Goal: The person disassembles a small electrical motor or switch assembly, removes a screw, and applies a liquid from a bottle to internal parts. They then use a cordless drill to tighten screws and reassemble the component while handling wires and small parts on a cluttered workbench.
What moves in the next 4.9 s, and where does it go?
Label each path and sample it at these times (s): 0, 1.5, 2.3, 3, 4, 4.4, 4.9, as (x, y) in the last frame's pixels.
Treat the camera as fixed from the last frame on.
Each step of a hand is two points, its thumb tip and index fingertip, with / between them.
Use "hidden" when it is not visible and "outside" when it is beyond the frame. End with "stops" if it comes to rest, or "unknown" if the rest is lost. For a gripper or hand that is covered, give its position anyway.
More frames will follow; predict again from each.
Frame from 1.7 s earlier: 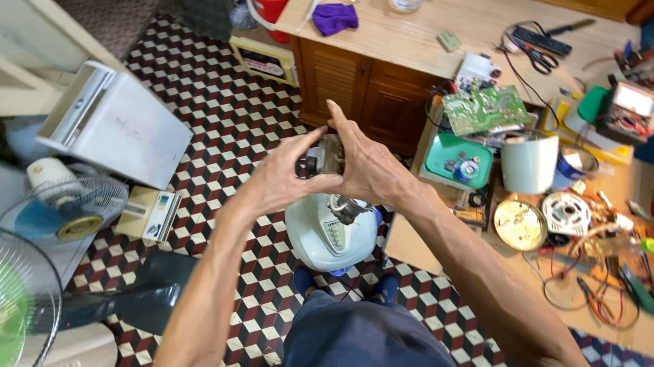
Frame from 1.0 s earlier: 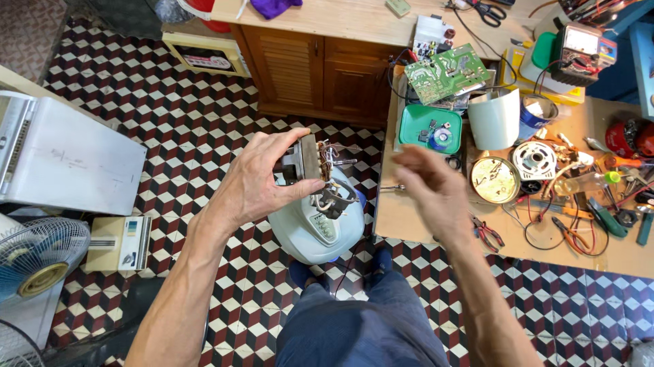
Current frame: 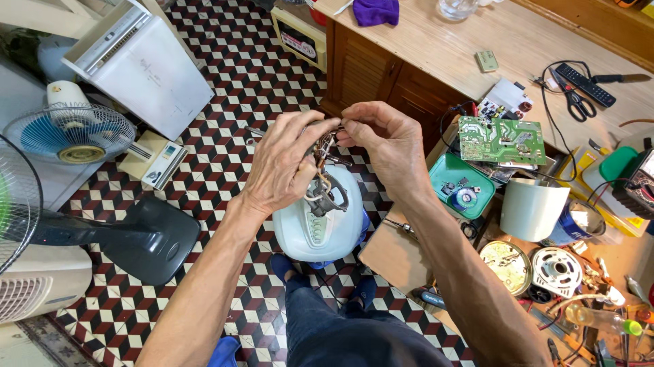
metal fan motor body: (315, 151) (319, 136) (311, 142) (319, 146) (319, 145) (303, 141) (297, 141)
motor end cover with black gearbox: (325, 196) (346, 189) (367, 185) (378, 168) (366, 164) stops
left hand: (307, 163)/(326, 123) (338, 134)/(339, 127) (334, 134)/(336, 124) (335, 146)/(345, 124) (338, 149)/(339, 138) (315, 179)/(321, 109) (297, 182)/(312, 114)
right hand: (349, 122)/(346, 113) (357, 198)/(343, 188) (364, 197)/(382, 185) (378, 180)/(395, 166) (361, 173)/(384, 153) (360, 168)/(380, 151) (361, 170)/(374, 151)

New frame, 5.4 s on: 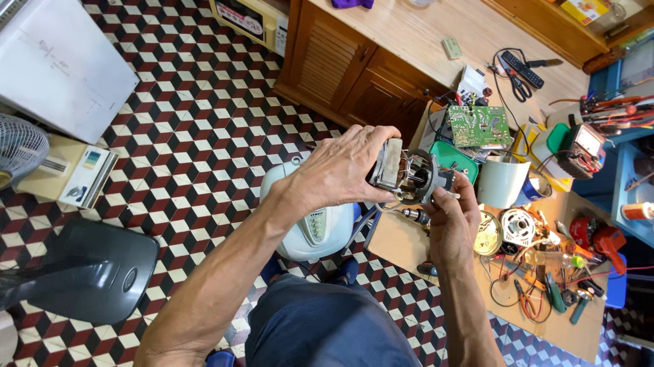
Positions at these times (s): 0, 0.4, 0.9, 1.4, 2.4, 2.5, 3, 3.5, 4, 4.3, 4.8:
metal fan motor body: (389, 163) (390, 167) (392, 166) (397, 166) stops
left hand: (389, 204)/(394, 137) (389, 203)/(391, 139) (392, 205)/(400, 137) (400, 208)/(408, 142) (404, 211)/(413, 142) (405, 211)/(414, 142) (402, 211)/(410, 143) stops
right hand: (440, 191)/(448, 171) (434, 197)/(449, 172) (427, 202)/(443, 177) (423, 201)/(437, 176) (419, 199)/(417, 179) (417, 201)/(417, 181) (413, 205)/(424, 176) (413, 203)/(425, 169) (418, 205)/(430, 171) (419, 208)/(435, 170) (421, 208)/(436, 172)

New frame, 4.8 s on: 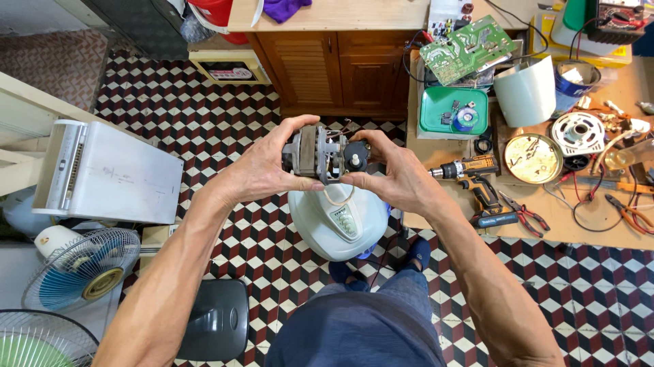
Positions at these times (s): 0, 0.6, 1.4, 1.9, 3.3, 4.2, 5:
metal fan motor body: (307, 151) (312, 136) (299, 128) (286, 139) (267, 146) (251, 161) (267, 134)
motor end cover with black gearbox: (345, 156) (347, 138) (323, 112) (309, 120) (298, 136) (267, 164) (301, 130)
left hand: (321, 194)/(316, 125) (328, 179)/(314, 110) (334, 149)/(283, 107) (320, 155)/(272, 124) (300, 139)/(245, 126) (254, 181)/(250, 188) (282, 149)/(261, 156)
right hand: (345, 181)/(354, 137) (347, 161)/(349, 122) (331, 128)/(314, 94) (321, 134)/(298, 107) (312, 155)/(301, 122) (507, 152)/(504, 156) (497, 134)/(497, 138)

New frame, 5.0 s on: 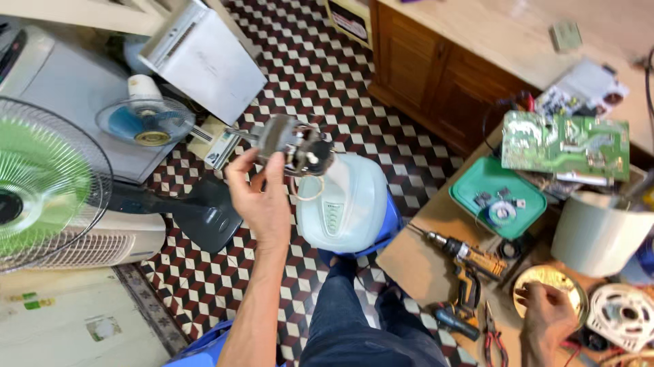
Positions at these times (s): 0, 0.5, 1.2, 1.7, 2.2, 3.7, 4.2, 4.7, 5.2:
metal fan motor body: (276, 140) (276, 148) (274, 147) (275, 149) (289, 152) (255, 131) (281, 128) (273, 132) (276, 135)
motor end cover with black gearbox: (310, 154) (308, 162) (305, 162) (310, 165) (320, 170) (286, 149) (314, 146) (305, 149) (310, 151)
small metal screw: hidden (315, 120) (300, 136) (304, 132) hidden hidden hidden hidden hidden
left hand: (277, 162)/(259, 154) (279, 163)/(256, 157) (280, 164)/(258, 156) (288, 168)/(255, 122) (288, 175)/(281, 132) (263, 149)/(248, 114) (285, 149)/(272, 107) (277, 149)/(265, 106) (283, 154)/(269, 108)
right hand: (532, 276)/(531, 279) (322, 115)/(324, 113) (305, 127)/(308, 128) (313, 134)/(310, 131) (319, 122)/(304, 127) (549, 302)/(551, 310) (382, 219)/(388, 208) (307, 175)/(312, 172) (312, 176)/(318, 175)

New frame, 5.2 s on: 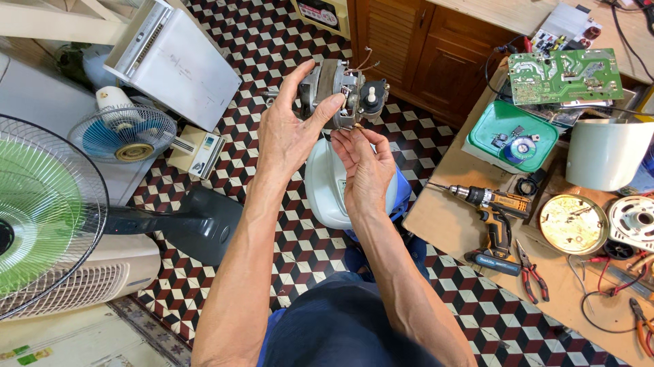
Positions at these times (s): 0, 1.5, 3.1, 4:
right hand: (357, 131)/(360, 130) (345, 136)/(343, 124) outside outside

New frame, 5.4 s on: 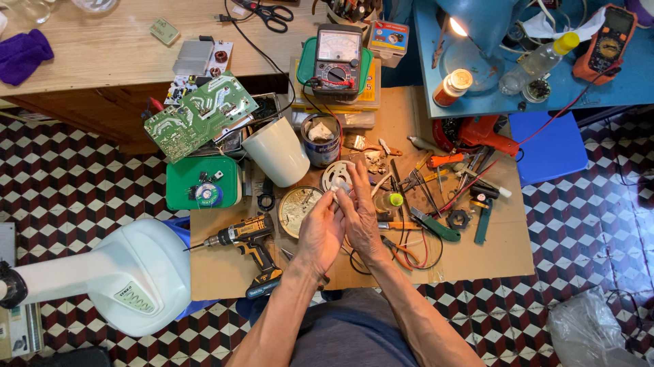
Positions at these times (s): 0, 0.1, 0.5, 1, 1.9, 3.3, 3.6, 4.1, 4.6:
small white tissue wad: (340, 186) (340, 186) (343, 187) (306, 194) hidden hidden (362, 201) (413, 132) hidden
left hand: (328, 194)/(340, 187) (331, 196)/(342, 187) (339, 191)/(345, 188) (304, 196)/(307, 200) (274, 209)/(287, 189) (302, 194)/(323, 179) (355, 206)/(365, 199) (305, 212)/(311, 209) (230, 217)/(246, 228)
right hand: (339, 193)/(346, 166) (343, 193)/(355, 164) (356, 198)/(344, 175) (334, 197)/(323, 183) (284, 212)/(296, 182) (330, 190)/(334, 165) (369, 176)/(364, 164) (406, 137)/(408, 125) (343, 238)/(350, 209)

